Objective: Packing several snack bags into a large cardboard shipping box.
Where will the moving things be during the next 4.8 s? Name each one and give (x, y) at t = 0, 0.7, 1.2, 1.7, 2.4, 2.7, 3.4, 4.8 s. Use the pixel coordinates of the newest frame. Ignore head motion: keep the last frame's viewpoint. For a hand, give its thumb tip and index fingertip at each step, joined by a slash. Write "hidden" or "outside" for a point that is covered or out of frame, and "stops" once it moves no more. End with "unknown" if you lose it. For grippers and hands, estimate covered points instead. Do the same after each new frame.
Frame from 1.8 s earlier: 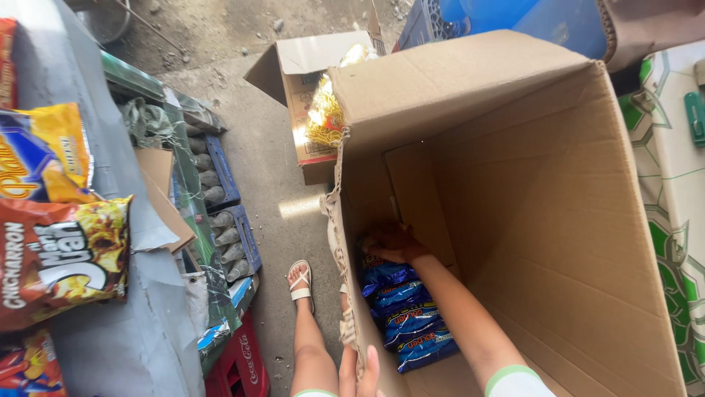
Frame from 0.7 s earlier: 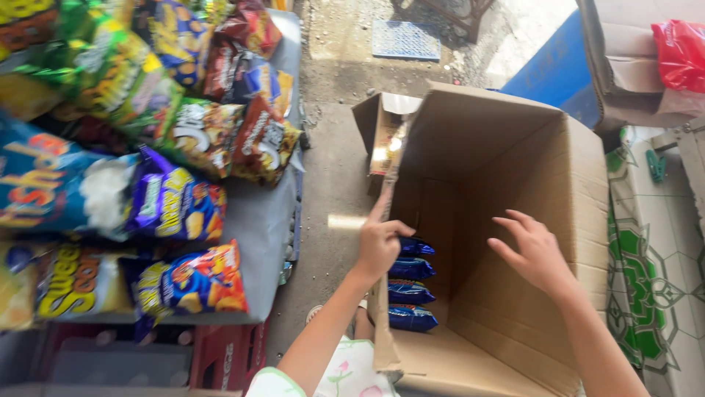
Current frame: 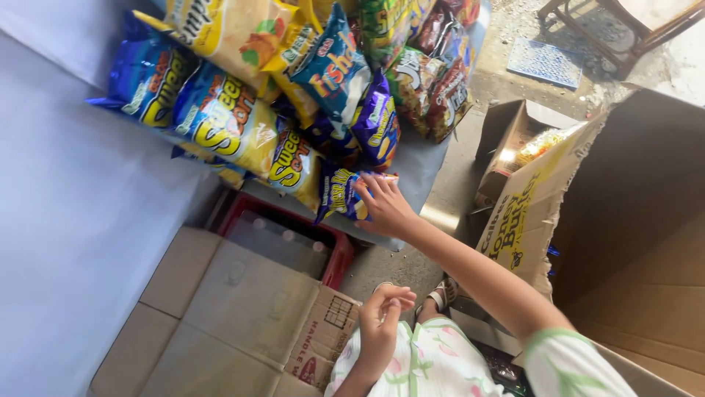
purple Cheese Ring snack bag: (355, 195) (412, 311) (644, 257) (590, 310) (525, 326) (528, 325) (562, 324) (562, 324)
purple Cheese Ring snack bag: (377, 124) (377, 124) (377, 124) (377, 124) (377, 124) (377, 124) (377, 124) (426, 126)
teal Fishda snack bag: (333, 68) (333, 68) (333, 68) (333, 68) (333, 68) (333, 68) (333, 68) (378, 226)
left hand: (396, 299)/(409, 293) (416, 317)/(421, 227) outside (602, 249)/(607, 216) (576, 241)/(582, 215) (575, 240)/(581, 215) (466, 214)/(475, 207) (361, 208)/(348, 204)
right hand: (360, 223)/(358, 182) (459, 319)/(419, 271) outside (634, 302)/(628, 289) (545, 347)/(545, 313) (545, 349)/(545, 311) (586, 236)/(612, 250) (438, 130)/(430, 119)

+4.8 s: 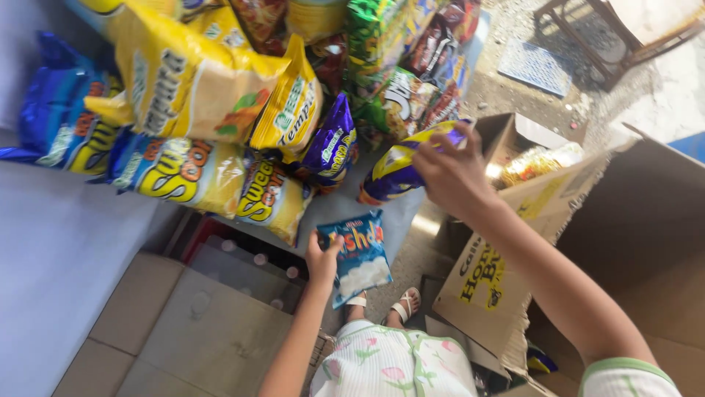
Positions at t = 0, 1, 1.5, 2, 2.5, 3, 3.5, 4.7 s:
purple Cheese Ring snack bag: (413, 163) (517, 225) (666, 318) (678, 329) (563, 314) (538, 327) stops
yellow Tempura snack bag: (289, 105) (289, 105) (289, 105) (289, 105) (289, 105) (289, 105) (289, 105) (520, 228)
yellow Tempura snack bag: (193, 83) (314, 194) (309, 195) (309, 195) (309, 195) (309, 195) (309, 195) (465, 286)
left hand: (341, 236)/(326, 229) (400, 258)/(360, 214) (582, 277)/(565, 257) (598, 303)/(581, 268) (555, 317)/(570, 279) (553, 315)/(564, 281) (419, 232)/(419, 207) (453, 308)/(479, 269)
right hand: (426, 172)/(418, 161) (583, 200)/(564, 190) outside outside (542, 308)/(539, 305) (524, 331)/(527, 304) (605, 256)/(613, 241) (517, 246)/(544, 222)

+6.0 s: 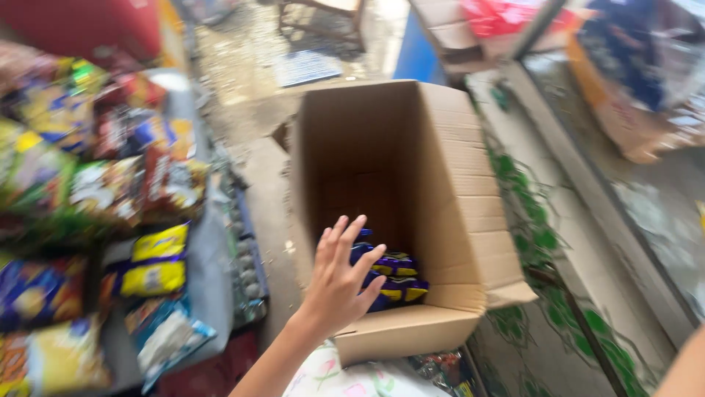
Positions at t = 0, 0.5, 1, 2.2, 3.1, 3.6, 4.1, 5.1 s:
blue and yellow Sweet Corn bag: outside outside outside (293, 222) (347, 203) (356, 205) hidden hidden
left hand: (381, 276)/(380, 247) (274, 295)/(258, 273) outside (304, 279)/(303, 272) (333, 314)/(311, 285) (353, 306)/(339, 296) (150, 319)/(70, 327) outside

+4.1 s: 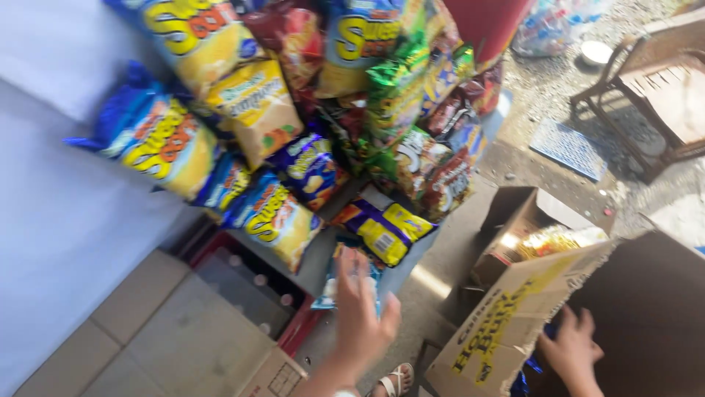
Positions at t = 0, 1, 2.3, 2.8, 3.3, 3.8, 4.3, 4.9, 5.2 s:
blue and yellow Sweet Corn bag: (154, 135) (248, 252) (602, 313) (523, 307) (536, 303) stops
blue and yellow Sweet Corn bag: (275, 218) (275, 218) hidden hidden hidden (629, 368) outside (567, 287) (554, 302)
left hand: (391, 294)/(360, 257) (263, 295)/(264, 298) unknown
right hand: (535, 330)/(567, 304) (304, 317)/(320, 243) (605, 329)/(605, 301) (523, 308)/(522, 301) (612, 283)/(617, 273) outside outside (575, 293)/(585, 285) (543, 292)/(545, 289)

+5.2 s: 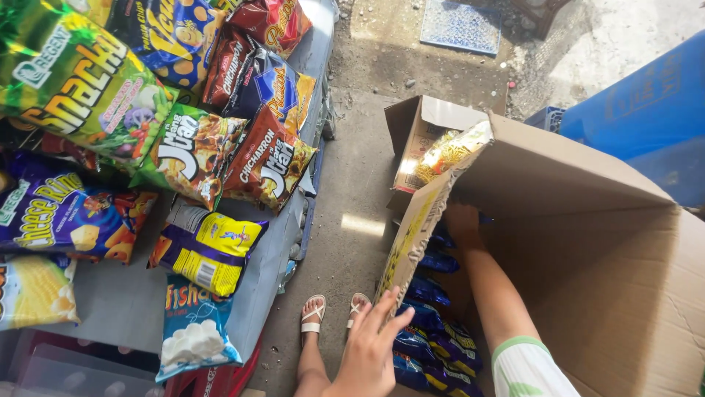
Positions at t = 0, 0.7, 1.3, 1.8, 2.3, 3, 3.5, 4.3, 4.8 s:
blue and yellow Sweet Corn bag: (463, 218) (472, 227) hidden hidden hidden hidden (444, 241) stops
blue and yellow Sweet Corn bag: (35, 292) (35, 292) (35, 292) (6, 289) outside outside outside (386, 386) outside
left hand: (384, 343)/(408, 311) (403, 339)/(415, 321) (95, 348)/(40, 348) outside outside outside outside outside outside
right hand: (448, 214)/(451, 210) (450, 209)/(455, 201) (347, 292)/(343, 289) outside outside outside/(306, 392) outside outside/(391, 368) outside/(451, 389)

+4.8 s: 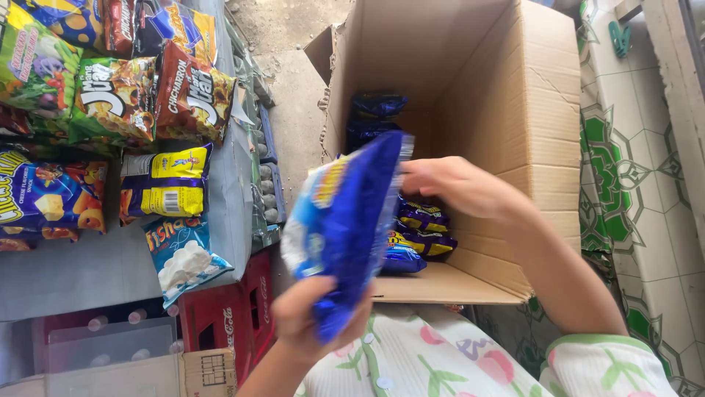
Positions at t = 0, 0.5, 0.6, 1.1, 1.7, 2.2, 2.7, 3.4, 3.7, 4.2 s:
blue and yellow Sweet Corn bag: (402, 257) (376, 245) (377, 247) (387, 258) (386, 267) (386, 267) (386, 267) (386, 267) (386, 267) (395, 263)
blue and yellow Sweet Corn bag: (347, 226) (438, 165) (459, 164) (385, 210) (380, 221) stops
blue and yellow Sweet Corn bag: outside outside outside outside outside outside outside (244, 141) (407, 163) (428, 168)
left hand: (358, 286)/(360, 286) (416, 303)/(416, 271) (411, 319)/(406, 277) (384, 289)/(392, 275) (374, 295)/(368, 270) outside outside (232, 192)/(240, 188) (384, 238)/(389, 223) (399, 312)/(382, 297)
right hand: (420, 181)/(394, 177) (469, 170)/(463, 146) (472, 171)/(466, 146) (377, 223)/(375, 218) (371, 231)/(386, 217) (366, 246)/(361, 250) (340, 255)/(321, 244) (395, 144)/(338, 153) (458, 167)/(443, 153) (442, 178)/(449, 152)

